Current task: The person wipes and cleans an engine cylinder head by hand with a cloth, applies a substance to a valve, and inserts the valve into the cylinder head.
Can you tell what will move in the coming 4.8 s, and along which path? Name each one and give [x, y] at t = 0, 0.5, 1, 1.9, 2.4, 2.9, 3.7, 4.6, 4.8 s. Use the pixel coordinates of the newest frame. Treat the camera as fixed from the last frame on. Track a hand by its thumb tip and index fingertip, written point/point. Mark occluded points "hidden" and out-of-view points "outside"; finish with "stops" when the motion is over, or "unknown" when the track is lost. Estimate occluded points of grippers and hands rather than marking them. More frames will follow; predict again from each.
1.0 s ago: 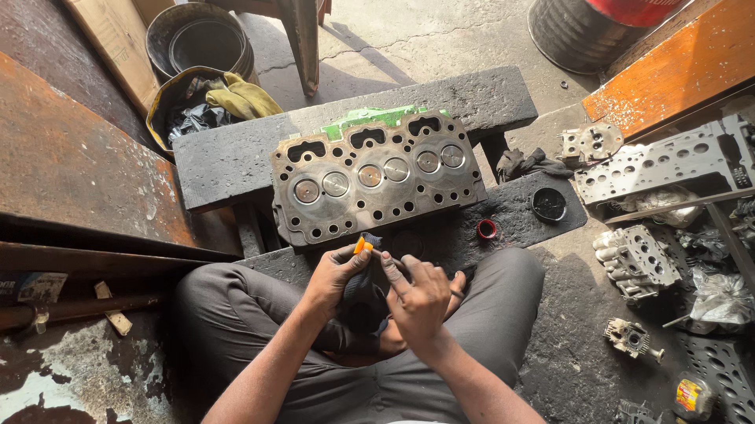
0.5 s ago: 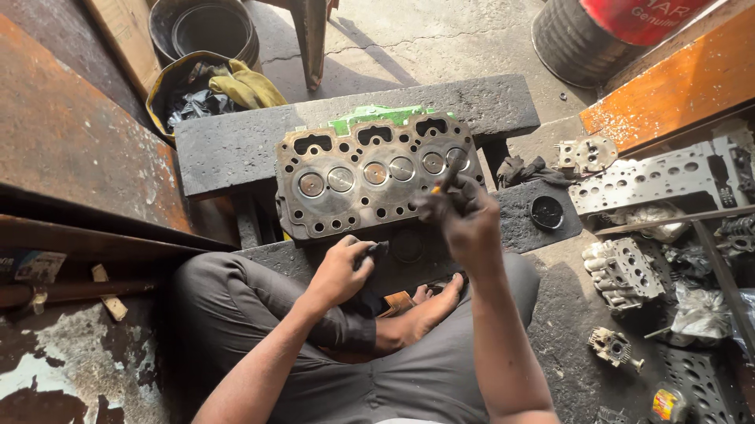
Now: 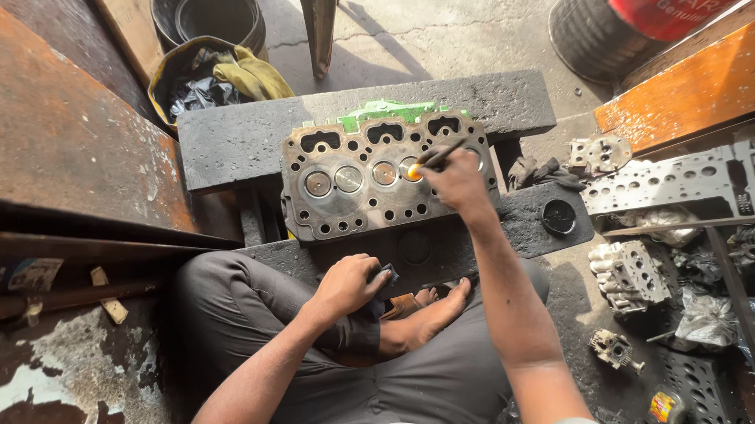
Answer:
valve lapping stick with orange suction cup: [439, 155] [433, 158] [433, 151] [429, 143] [432, 151] [433, 149] [438, 153] [508, 209] [491, 226]
steel engine valve: [410, 168] [410, 168] [410, 168] [414, 167] [416, 168] [417, 167] [417, 173] [431, 259] [407, 284]
dark cloth rag: [380, 283] [381, 283] [372, 301] [372, 301] [372, 301] [372, 301] [369, 277] [378, 306] [394, 291]
left hand: [389, 275]/[375, 274] [389, 282]/[377, 269] [367, 300]/[360, 263] [363, 296]/[353, 255] [360, 295]/[350, 258] [360, 293]/[350, 257] [354, 271]/[347, 267] [372, 260]/[380, 273] [381, 256]/[389, 262]
right hand: [419, 171]/[420, 161] [415, 172]/[417, 161] [416, 166]/[419, 156] [432, 142]/[430, 130] [444, 134]/[440, 125] [439, 137]/[434, 131] [419, 169]/[426, 163] [497, 215]/[485, 225] [467, 237]/[456, 248]

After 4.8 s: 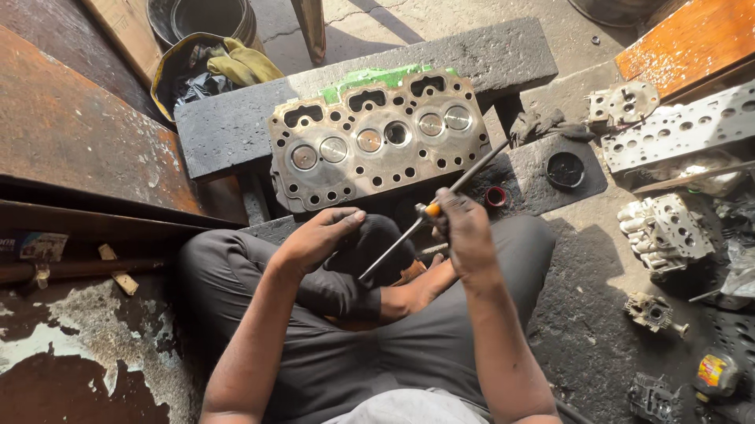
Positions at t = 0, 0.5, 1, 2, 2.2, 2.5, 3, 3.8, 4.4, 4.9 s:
valve lapping stick with orange suction cup: [467, 177] [509, 178] [534, 173] [506, 182] [559, 187] [500, 195] [482, 205] [444, 206] [449, 207] [447, 217]
steel engine valve: [395, 245] [435, 227] [441, 227] [422, 231] [455, 203] [421, 206] [392, 223] [372, 238] [363, 221] [363, 222]
dark cloth rag: [372, 245] [411, 253] [406, 300] [394, 251] [368, 257] hidden hidden hidden hidden hidden
left hand: [361, 215]/[372, 222] [415, 260]/[400, 246] [401, 258]/[392, 245] [399, 260]/[395, 246] [368, 253]/[364, 238] [395, 235]/[393, 211] [374, 208]/[385, 211] [366, 220]/[372, 222] [362, 215]/[369, 213] [363, 216]/[370, 214]
right hand: [444, 190]/[435, 203] [481, 189]/[468, 203] [507, 188]/[492, 198] [474, 195]/[462, 206] [526, 187]/[509, 194] [486, 195]/[473, 200] [434, 215]/[428, 219] [438, 213]/[448, 218] [438, 219]/[458, 215] [437, 220]/[450, 219]

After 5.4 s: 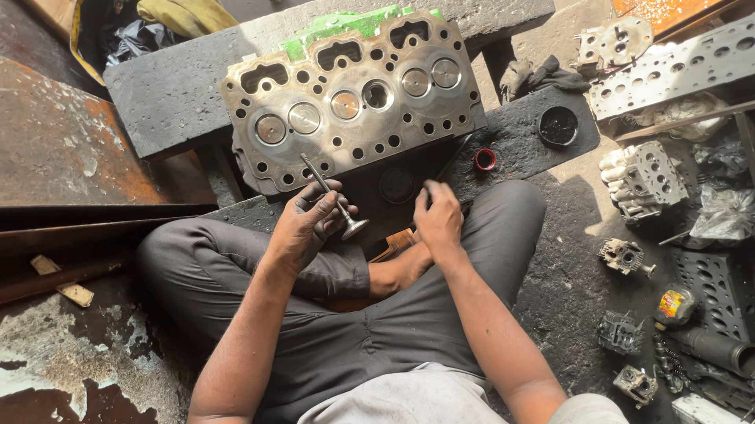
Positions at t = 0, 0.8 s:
right hand: [424, 192]/[427, 185] [398, 220]/[399, 200]

